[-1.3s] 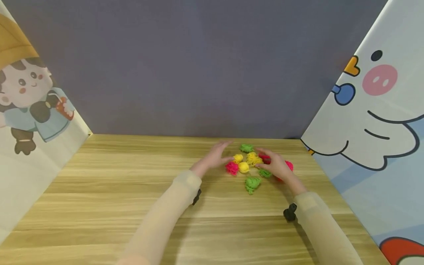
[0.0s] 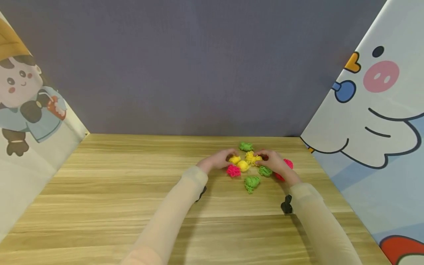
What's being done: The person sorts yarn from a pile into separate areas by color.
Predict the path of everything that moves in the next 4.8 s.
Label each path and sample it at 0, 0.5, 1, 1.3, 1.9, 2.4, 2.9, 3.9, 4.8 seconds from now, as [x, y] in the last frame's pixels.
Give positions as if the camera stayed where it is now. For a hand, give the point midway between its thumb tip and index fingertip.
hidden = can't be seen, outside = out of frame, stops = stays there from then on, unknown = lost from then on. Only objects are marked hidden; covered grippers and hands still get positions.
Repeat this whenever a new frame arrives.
small yellow yarn bundle: [235, 160] [231, 161] [231, 162] [230, 164] [227, 162] [224, 158] [218, 155] [188, 149] [160, 148]
left hand: [239, 161] [233, 161] [230, 160] [229, 161] [226, 158] [223, 156] [216, 152] [184, 146] [155, 145]

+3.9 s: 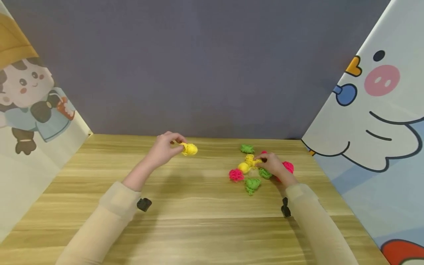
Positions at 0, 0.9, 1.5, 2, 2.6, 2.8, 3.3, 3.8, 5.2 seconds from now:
small yellow yarn bundle: [190, 149] [163, 148] [157, 150] stops
loose yellow yarn bundle: [252, 160] [252, 160] [252, 160] [252, 160] [252, 160] [251, 160] [252, 159] [252, 158] [207, 152]
left hand: [186, 146] [158, 145] [152, 148] [154, 152] [160, 152] stops
right hand: [257, 163] [257, 163] [257, 163] [257, 163] [257, 164] [257, 163] [257, 162] [257, 159] [211, 154]

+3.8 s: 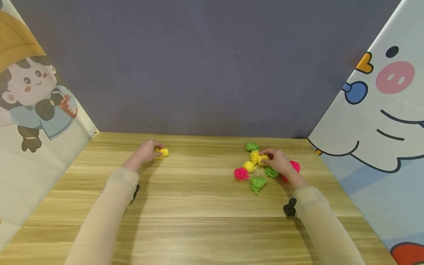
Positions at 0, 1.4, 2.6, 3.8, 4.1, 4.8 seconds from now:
loose yellow yarn bundle: [257, 158] [211, 152] [175, 161] stops
right hand: [263, 159] [217, 153] [180, 160] [182, 155] [190, 151] [216, 145]

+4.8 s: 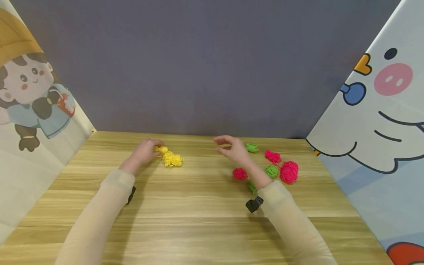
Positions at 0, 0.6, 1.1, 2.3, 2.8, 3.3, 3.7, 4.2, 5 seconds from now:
round yellow yarn ball: [248, 167] [248, 167] [248, 167] [248, 167] [247, 167] [247, 167] [246, 167] [248, 163] [240, 154]
left hand: [163, 149] [163, 150] [165, 156] [166, 161] [165, 159] stops
right hand: [216, 145] [235, 148] [250, 153] [252, 164] [249, 167] [248, 168] [248, 169] [249, 164] [242, 154]

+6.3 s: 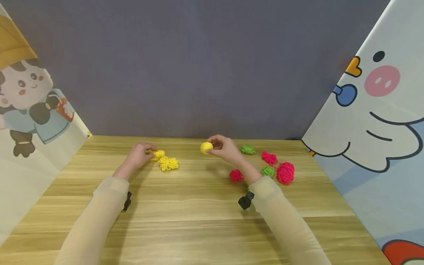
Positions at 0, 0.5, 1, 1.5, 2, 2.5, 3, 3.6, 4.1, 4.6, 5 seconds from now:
round yellow yarn ball: [206, 148] [195, 148] [188, 151] [183, 155] stops
right hand: [208, 148] [197, 148] [189, 151] [185, 154] [182, 156] [183, 155] [188, 153] [198, 150] [213, 149] [229, 149] [239, 154]

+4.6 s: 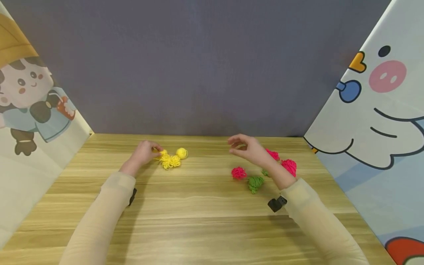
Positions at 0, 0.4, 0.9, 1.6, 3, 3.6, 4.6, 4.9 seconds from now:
small round pink yarn bundle: [239, 173] [239, 173] [239, 173] [239, 173] [237, 173] [233, 172] [203, 175] [192, 177]
right hand: [230, 147] [241, 152] [245, 161] [241, 171] [237, 175] [232, 174] [203, 177] [192, 180]

